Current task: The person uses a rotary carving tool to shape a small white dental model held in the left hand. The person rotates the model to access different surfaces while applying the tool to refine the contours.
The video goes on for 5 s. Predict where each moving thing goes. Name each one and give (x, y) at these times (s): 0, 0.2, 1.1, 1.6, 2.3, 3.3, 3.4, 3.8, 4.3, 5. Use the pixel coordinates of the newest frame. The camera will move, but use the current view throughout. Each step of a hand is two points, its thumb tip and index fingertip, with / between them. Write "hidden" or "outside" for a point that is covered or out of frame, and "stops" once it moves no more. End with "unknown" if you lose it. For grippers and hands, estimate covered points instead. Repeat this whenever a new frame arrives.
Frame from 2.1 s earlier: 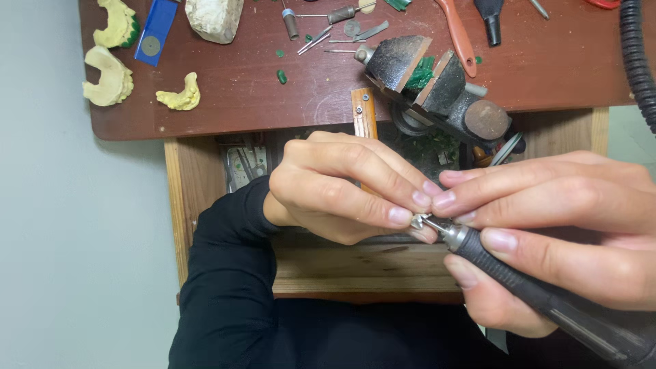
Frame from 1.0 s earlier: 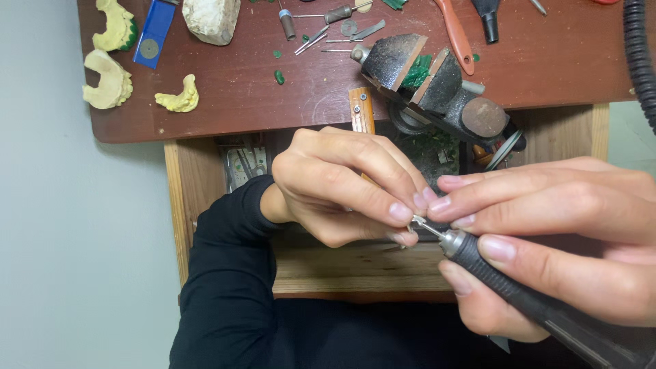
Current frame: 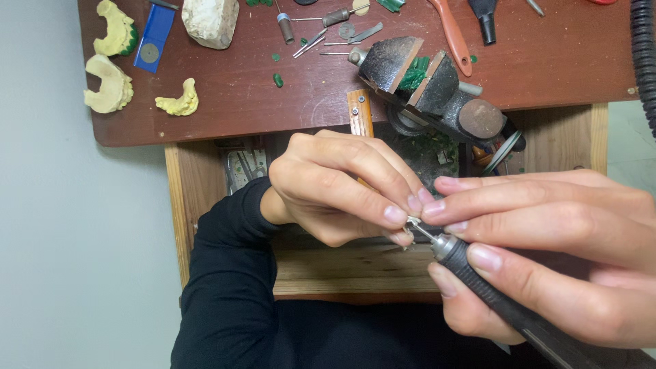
black rotary carving tool: (509, 311) (509, 310) (507, 313) (511, 317) (507, 311) (517, 311) (517, 311) (525, 310) (526, 308) (516, 306)
left hand: (410, 236)/(404, 220) (412, 236)/(402, 219) (409, 232)/(403, 221) (400, 242)/(386, 212) (402, 246)/(388, 220) (402, 238)/(391, 218) (401, 237)/(389, 218) (403, 231)/(394, 217) (403, 227)/(396, 220) (400, 233)/(390, 214)
right hand: (440, 280)/(478, 261) (438, 279)/(477, 260) (437, 275)/(471, 257) (456, 289)/(466, 235) (435, 278)/(474, 261) (446, 286)/(478, 255) (443, 290)/(476, 258) (445, 267)/(477, 250) (443, 263)/(476, 246) (436, 280)/(470, 249)

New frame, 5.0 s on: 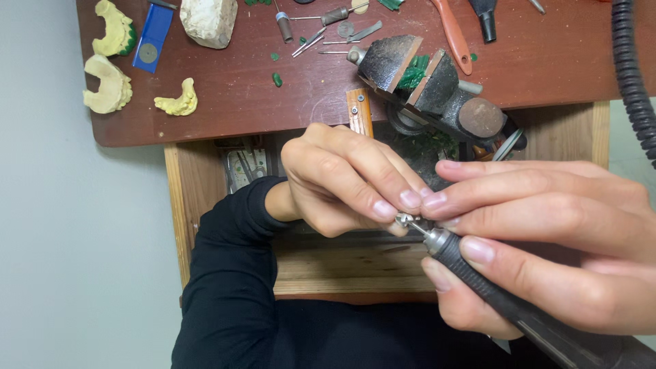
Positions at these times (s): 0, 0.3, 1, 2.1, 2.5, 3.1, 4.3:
black rotary carving tool: (516, 307) (522, 308) (526, 309) (532, 307) (534, 307) (536, 314) (532, 305)
small silvery-white dental model: (406, 220) (408, 220) (409, 218) (411, 216) (414, 216) (415, 215) (416, 210)
left hand: (399, 233)/(389, 215) (400, 229)/(389, 213) (399, 225)/(391, 212) (401, 227)/(393, 210) (403, 222)/(394, 212) (406, 222)/(398, 212) (407, 214)/(400, 209)
right hand: (436, 281)/(470, 250) (443, 283)/(473, 249) (446, 288)/(477, 251) (445, 274)/(477, 244) (443, 269)/(476, 243) (450, 265)/(485, 248) (439, 256)/(472, 235)

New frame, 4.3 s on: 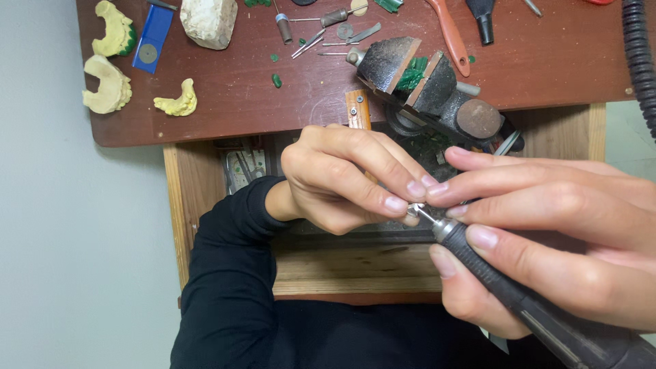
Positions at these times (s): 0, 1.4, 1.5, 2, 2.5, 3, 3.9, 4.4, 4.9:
black rotary carving tool: (530, 303) (547, 312) (544, 312) (537, 302) (553, 287) (544, 302) (537, 306) (548, 287) (543, 238)
small silvery-white dental model: (415, 210) (413, 215) (413, 219) (406, 206) (404, 203) (408, 227) (409, 223) (394, 222) (386, 213)
left hand: (406, 213)/(399, 209) (403, 208)/(387, 199) (408, 216)/(382, 204) (396, 199)/(372, 198) (408, 196)/(379, 180) (398, 233)/(383, 209) (391, 228)/(380, 213) (397, 210)/(387, 180) (397, 198)/(387, 174)
right hand: (437, 256)/(470, 234) (470, 269)/(491, 230) (467, 266)/(485, 229) (455, 260)/(468, 213) (469, 242)/(471, 203) (460, 266)/(470, 217) (458, 263)/(465, 214) (470, 259)/(503, 259) (467, 226)/(491, 199)

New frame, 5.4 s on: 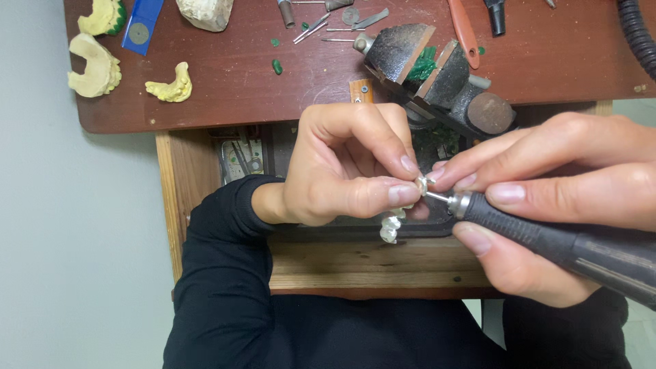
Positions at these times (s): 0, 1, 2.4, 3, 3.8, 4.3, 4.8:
black rotary carving tool: (559, 245) (560, 251) (555, 258) (564, 260) (545, 269) stops
right hand: (466, 225)/(500, 199) (461, 229)/(493, 203) (461, 231)/(489, 200) (479, 234)/(512, 220) (456, 232)/(498, 206) (456, 229)/(497, 206) (461, 225)/(496, 204)

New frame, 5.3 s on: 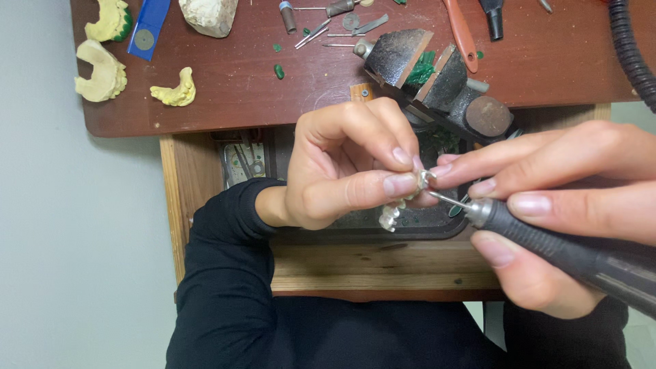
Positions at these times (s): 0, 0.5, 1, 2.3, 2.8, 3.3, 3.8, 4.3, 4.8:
black rotary carving tool: (569, 256) (576, 276) (573, 289) (546, 257) (545, 256) (542, 259) (542, 258) (548, 262) (532, 269)
small silvery-white dental model: (401, 203) (417, 216) (418, 228) (392, 212) (393, 209) stops
left hand: (408, 184)/(395, 165) (408, 204)/(415, 184) (411, 220)/(413, 195) (413, 188)/(398, 173) (415, 188)/(401, 169) (414, 186)/(399, 171) (413, 184)/(401, 169) (410, 188)/(400, 169) (409, 182)/(398, 167)
right hand: (491, 231)/(527, 213) (505, 245)/(549, 240) (486, 250)/(490, 224) (455, 240)/(483, 210) (456, 237)/(481, 207) (450, 239)/(480, 207) (452, 236)/(482, 204) (458, 233)/(491, 211) (447, 243)/(479, 203)

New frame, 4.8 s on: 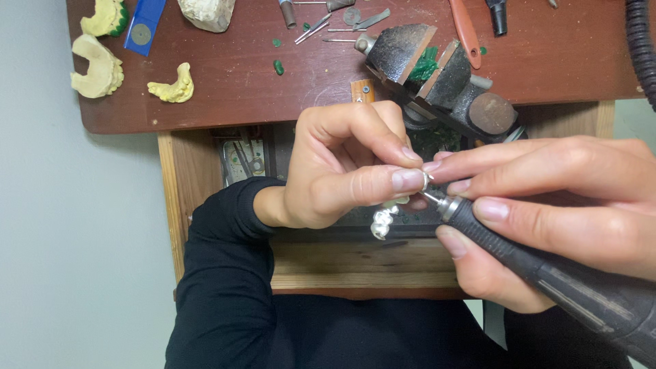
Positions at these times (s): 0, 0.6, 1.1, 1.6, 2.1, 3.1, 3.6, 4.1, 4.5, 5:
black rotary carving tool: (538, 272) (539, 272) (539, 272) (541, 271) (559, 262) (533, 278) (533, 280) (531, 277) (529, 276) (563, 267)
left hand: (413, 182)/(402, 167) (413, 182)/(402, 167) (414, 184)/(400, 168) (413, 187)/(400, 168) (409, 196)/(398, 175) (406, 183)/(398, 168) (410, 185)/(398, 166) (406, 181)/(398, 162) (408, 179)/(399, 161) (412, 181)/(403, 163)
right hand: (451, 244)/(484, 203) (449, 240)/(488, 207) (449, 240)/(490, 208) (451, 242)/(493, 210) (471, 232)/(495, 213) (446, 240)/(485, 211) (450, 236)/(481, 206) (448, 231)/(477, 199) (445, 227)/(479, 207) (480, 232)/(518, 214)

